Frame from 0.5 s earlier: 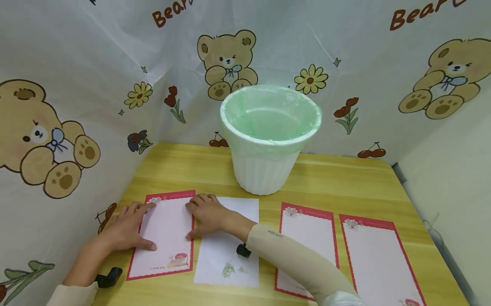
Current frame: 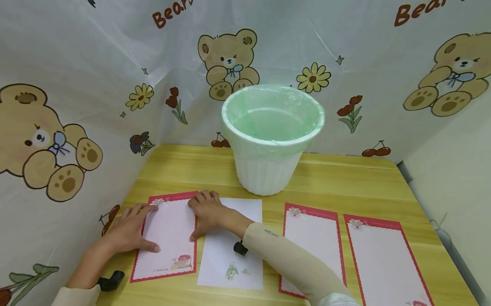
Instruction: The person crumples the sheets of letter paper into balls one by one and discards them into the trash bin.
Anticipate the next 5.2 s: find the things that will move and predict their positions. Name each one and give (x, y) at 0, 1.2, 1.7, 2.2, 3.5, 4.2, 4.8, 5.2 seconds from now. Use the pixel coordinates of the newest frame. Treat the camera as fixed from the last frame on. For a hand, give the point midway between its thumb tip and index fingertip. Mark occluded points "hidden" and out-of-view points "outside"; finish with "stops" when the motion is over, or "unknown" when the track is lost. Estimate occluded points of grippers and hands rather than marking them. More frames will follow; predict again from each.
red-bordered pink letter paper: (168, 235) (174, 221) (214, 217) (245, 217) (258, 227) (259, 230) (257, 220) (258, 218)
left hand: (161, 230) (167, 222) (202, 203) (229, 198) (241, 208) (256, 214) (263, 215) (263, 215)
right hand: (191, 224) (202, 217) (248, 206) (282, 202) (294, 212) (270, 213) (278, 207) (273, 216)

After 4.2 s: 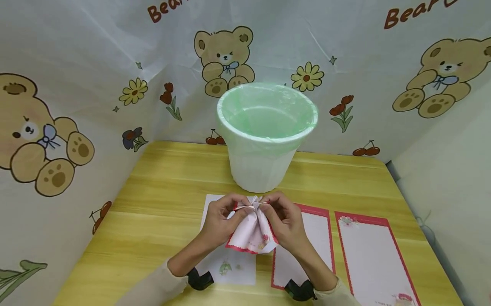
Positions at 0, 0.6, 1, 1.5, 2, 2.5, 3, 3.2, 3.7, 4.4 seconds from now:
red-bordered pink letter paper: (253, 225) (251, 216) (252, 213) (254, 211) (250, 209) (250, 214) (249, 213) (249, 212) (252, 218) (253, 208)
left hand: (250, 209) (257, 211) (257, 210) (256, 208) (251, 198) (250, 209) (247, 211) (242, 213) (244, 215) (251, 199)
right hand: (265, 209) (272, 202) (267, 211) (268, 203) (267, 207) (265, 210) (263, 208) (264, 207) (259, 215) (268, 212)

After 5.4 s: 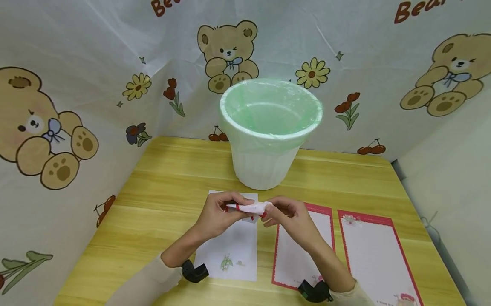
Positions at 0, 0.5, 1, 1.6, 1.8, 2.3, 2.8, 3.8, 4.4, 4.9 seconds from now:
red-bordered pink letter paper: (250, 209) (253, 210) (255, 211) (256, 207) (256, 208) (256, 209) (264, 219) (266, 218) (263, 216) (257, 217)
left hand: (254, 211) (255, 212) (260, 210) (258, 210) (258, 211) (256, 209) (261, 214) (266, 229) (263, 224) (257, 224)
right hand: (268, 210) (265, 213) (268, 214) (269, 212) (267, 214) (264, 212) (264, 220) (270, 223) stops

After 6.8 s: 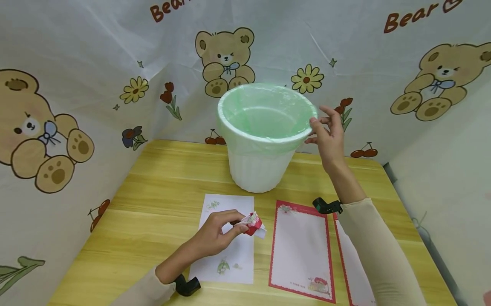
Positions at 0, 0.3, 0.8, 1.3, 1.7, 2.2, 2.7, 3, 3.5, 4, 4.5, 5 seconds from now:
red-bordered pink letter paper: (252, 224) (250, 223) (248, 219) (242, 198) (243, 180) (239, 145) (244, 116) (251, 102) (254, 102) (253, 104) (255, 106) hidden
left hand: (251, 230) (249, 229) (248, 224) (240, 203) (241, 185) (237, 151) (242, 122) (248, 107) (249, 107) (249, 107) (251, 107) (247, 103)

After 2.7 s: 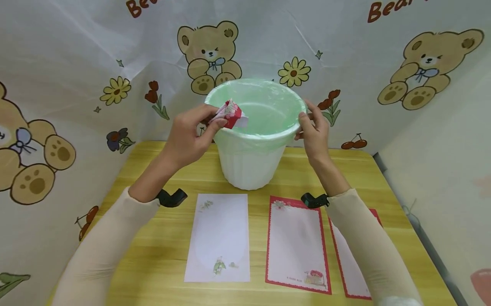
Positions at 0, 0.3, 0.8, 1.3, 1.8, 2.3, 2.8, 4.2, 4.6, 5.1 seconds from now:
red-bordered pink letter paper: (230, 114) (237, 99) (240, 98) (239, 101) (241, 103) hidden hidden hidden hidden hidden
left hand: (228, 120) (233, 104) (235, 104) (235, 103) (238, 103) (233, 100) (217, 99) (215, 222) (212, 232) (209, 238)
right hand: (306, 105) (305, 105) (306, 106) (306, 106) (306, 106) (306, 105) (306, 106) (271, 192) (253, 222) (244, 237)

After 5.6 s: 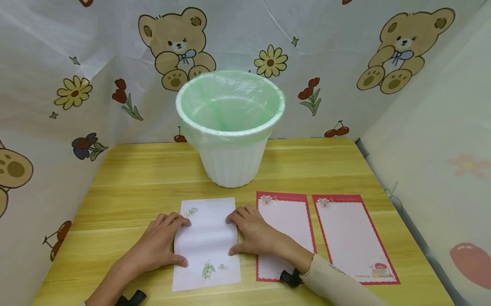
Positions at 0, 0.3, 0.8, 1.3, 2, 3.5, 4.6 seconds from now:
white letter paper with green floral print: (207, 241) (206, 238) (205, 236) (214, 231) (231, 228) (238, 228) (237, 230)
left hand: (193, 245) (192, 246) (190, 243) (197, 235) (211, 221) (212, 215) (217, 215)
right hand: (230, 239) (231, 238) (231, 236) (240, 229) (259, 213) (268, 208) (262, 212)

